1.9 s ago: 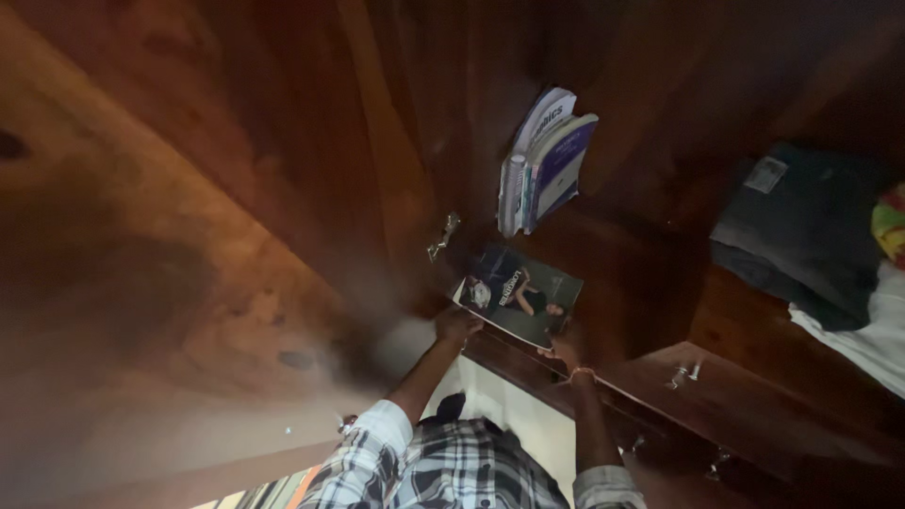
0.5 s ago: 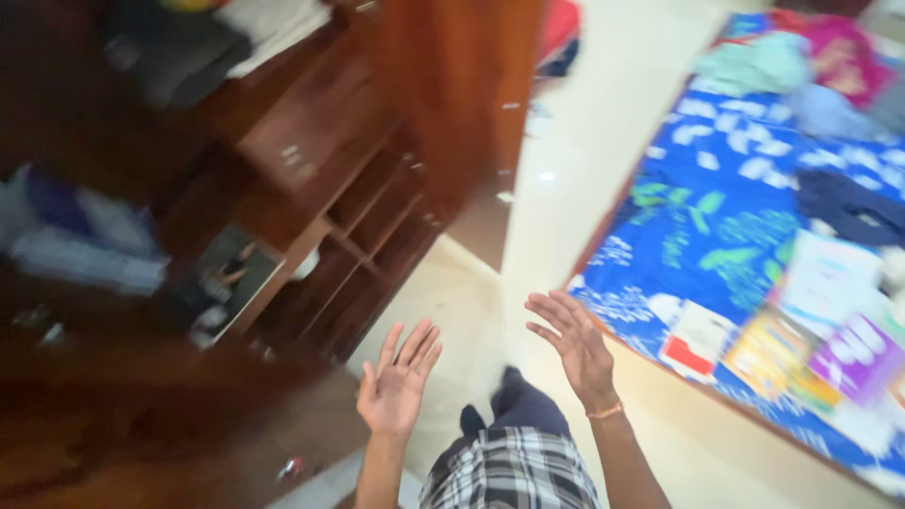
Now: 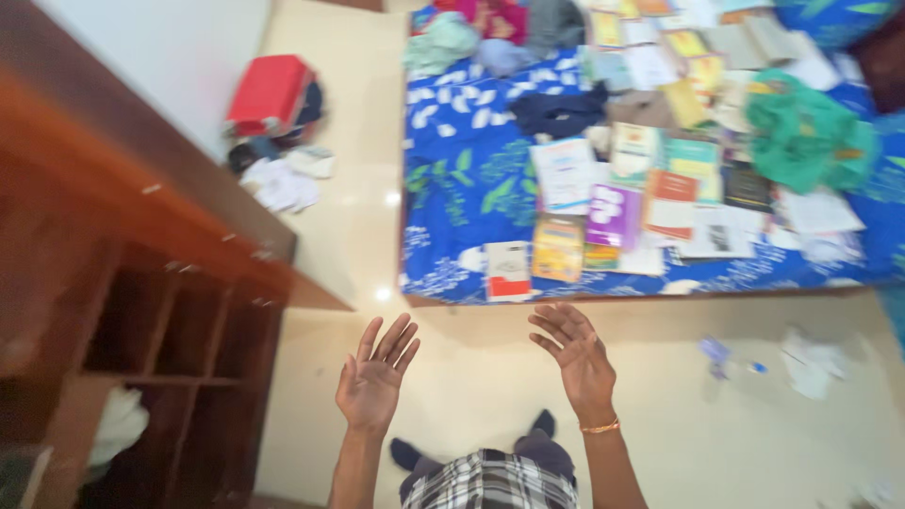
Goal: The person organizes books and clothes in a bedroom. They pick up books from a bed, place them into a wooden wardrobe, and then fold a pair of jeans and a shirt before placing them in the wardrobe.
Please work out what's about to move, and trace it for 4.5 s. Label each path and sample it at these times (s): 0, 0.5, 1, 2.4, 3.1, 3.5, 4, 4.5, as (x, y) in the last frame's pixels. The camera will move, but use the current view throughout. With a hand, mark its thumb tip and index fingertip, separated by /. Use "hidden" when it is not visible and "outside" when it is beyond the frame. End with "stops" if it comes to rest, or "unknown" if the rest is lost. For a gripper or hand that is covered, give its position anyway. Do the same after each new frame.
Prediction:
white booklet with a black-and-white photo: (713, 235) (713, 235) (713, 235) (714, 241) (770, 218) (752, 255) (645, 356) (447, 439)
left hand: (345, 357)/(380, 319) (623, 276)/(654, 262) (738, 191)/(758, 191) (700, 248)/(671, 247) (718, 251)/(692, 246) (717, 290)/(694, 280) (647, 422)/(621, 412) (457, 507)/(440, 496)
right hand: (595, 335)/(560, 304) (884, 362)/(830, 321) outside (739, 245)/(736, 240) (813, 218)/(799, 214) (786, 233)/(770, 224) (657, 248)/(616, 290) (466, 353)/(415, 360)

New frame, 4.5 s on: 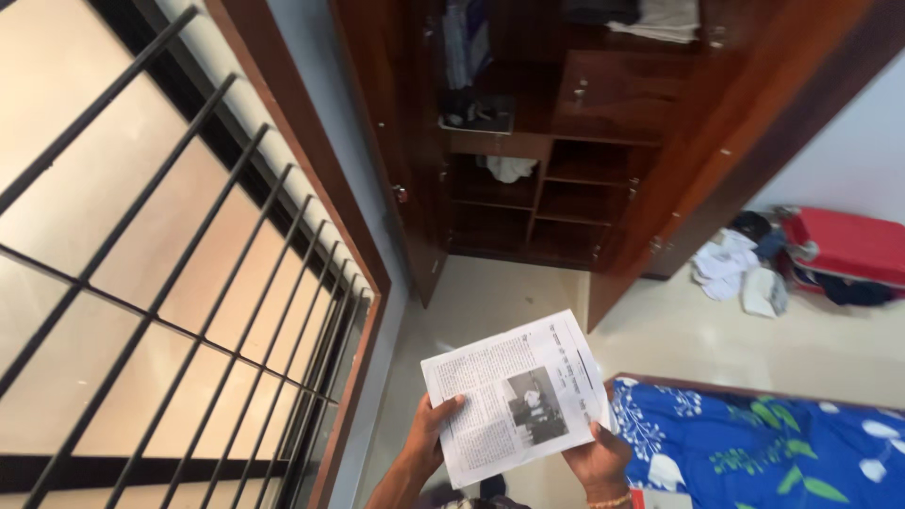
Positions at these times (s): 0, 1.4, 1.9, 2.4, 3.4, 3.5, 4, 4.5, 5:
white booklet with a black-and-white photo: (516, 397) (489, 133) (476, 109) stops
left hand: (461, 399)/(465, 387) (452, 140)/(444, 125) (451, 129)/(448, 118) (451, 131)/(446, 128) (449, 121)/(447, 120) (446, 116)/(446, 117) (449, 121)/(470, 123) (496, 184)/(527, 198) (508, 331)/(545, 353)
right hand: (596, 428)/(584, 376) (523, 141)/(526, 135) (502, 126)/(505, 126) (503, 131)/(507, 120) (517, 138)/(520, 123) (520, 135)/(523, 126) (547, 164)/(548, 165) (576, 325)/(591, 319) outside

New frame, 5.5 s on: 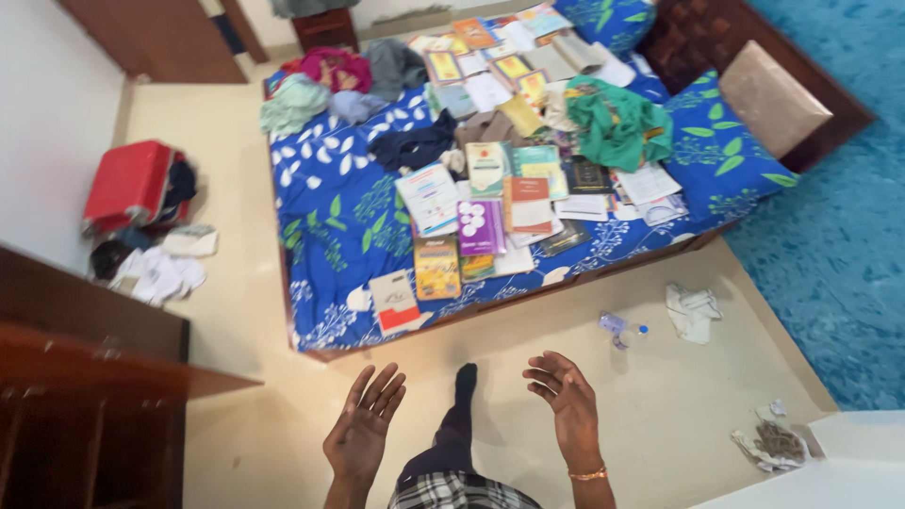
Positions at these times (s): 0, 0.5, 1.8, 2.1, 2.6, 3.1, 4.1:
orange and white physics textbook: (529, 205) (529, 205) (527, 209) (530, 213) (519, 219) (428, 268) (60, 495)
left hand: (349, 408)/(373, 369) (436, 245)/(457, 228) (516, 229)/(497, 226) (522, 231)/(502, 229) (511, 245)/(499, 238) (442, 314)/(400, 304) outside
right hand: (569, 375)/(546, 354) (618, 266)/(603, 255) (543, 221)/(551, 212) (540, 218)/(547, 216) (543, 230)/(536, 220) (465, 267)/(449, 246) (106, 441)/(67, 443)

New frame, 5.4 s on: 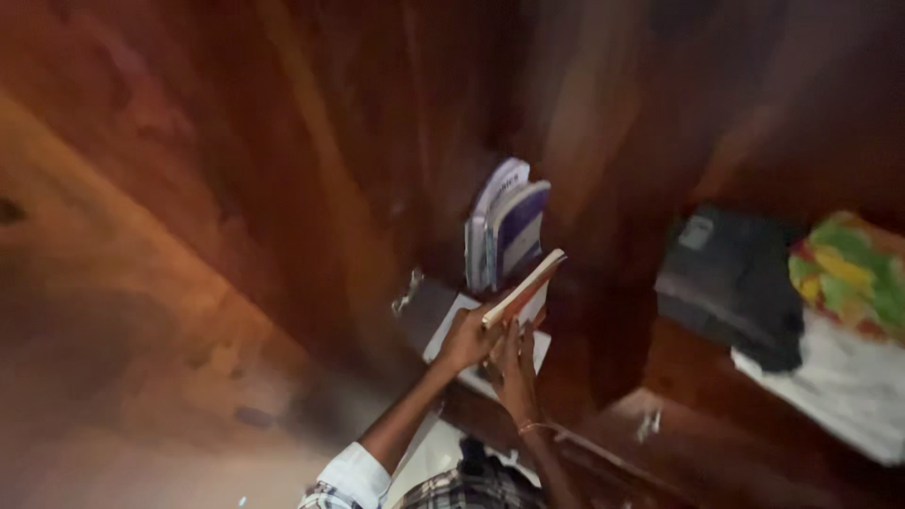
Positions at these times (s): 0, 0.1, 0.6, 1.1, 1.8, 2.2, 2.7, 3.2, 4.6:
orange and white physics textbook: (525, 294) (529, 278) (522, 234) (527, 227) (520, 238) stops
left hand: (500, 326)/(506, 308) (510, 301)/(514, 283) (506, 255)/(499, 237) (495, 265)/(494, 246) (477, 331)/(515, 324) (531, 470)/(578, 495) outside unknown
right hand: (490, 364)/(515, 323) (496, 335)/(517, 298) (502, 267)/(492, 261) (501, 271)/(517, 248) (578, 428)/(595, 399) outside unknown

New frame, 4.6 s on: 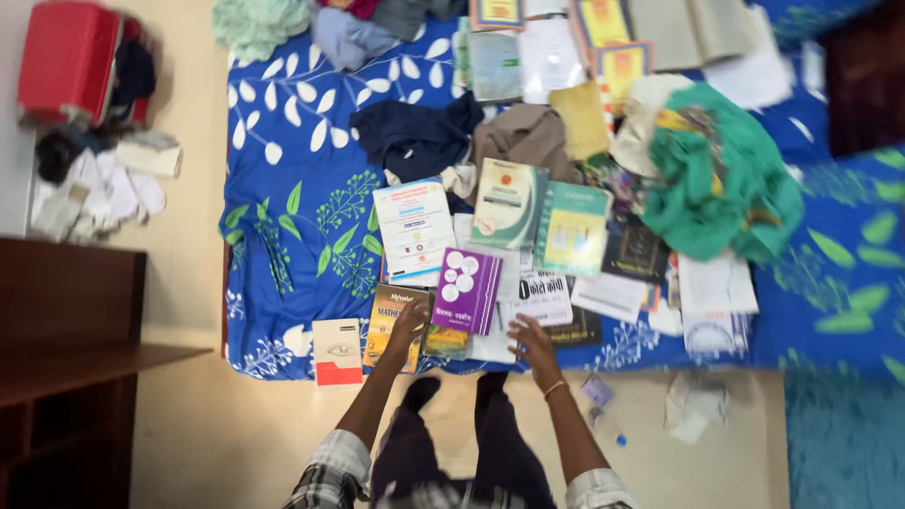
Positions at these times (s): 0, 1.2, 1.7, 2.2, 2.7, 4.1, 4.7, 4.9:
purple book with white circles: (467, 290) (408, 373) outside outside outside outside outside outside
left hand: (426, 309)/(424, 292) (398, 423)/(385, 397) outside outside outside outside outside outside
right hand: (516, 327)/(517, 311) (435, 380)/(436, 355) outside outside outside outside outside outside

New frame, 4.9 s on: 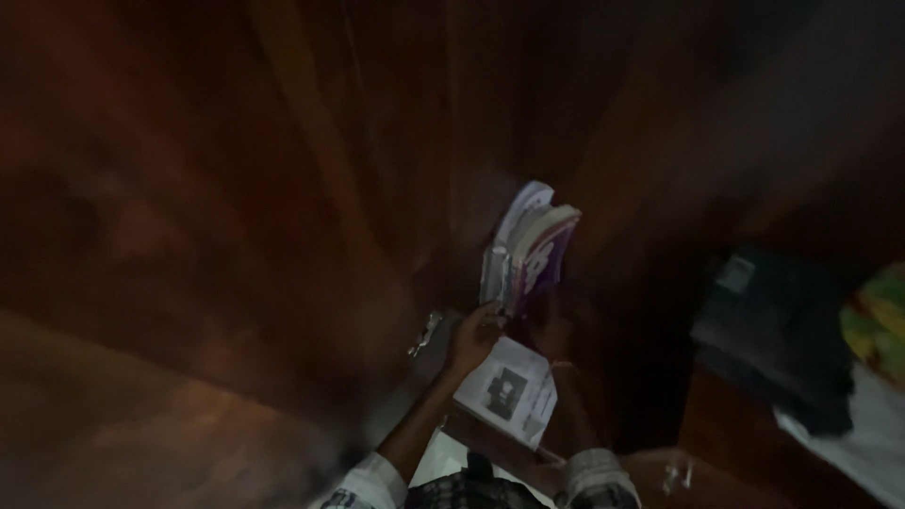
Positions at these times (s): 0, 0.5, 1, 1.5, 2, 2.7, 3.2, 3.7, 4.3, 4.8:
left hand: (500, 327)/(500, 301) (496, 436)/(531, 420) outside outside unknown
right hand: (522, 312)/(547, 283) outside outside unknown

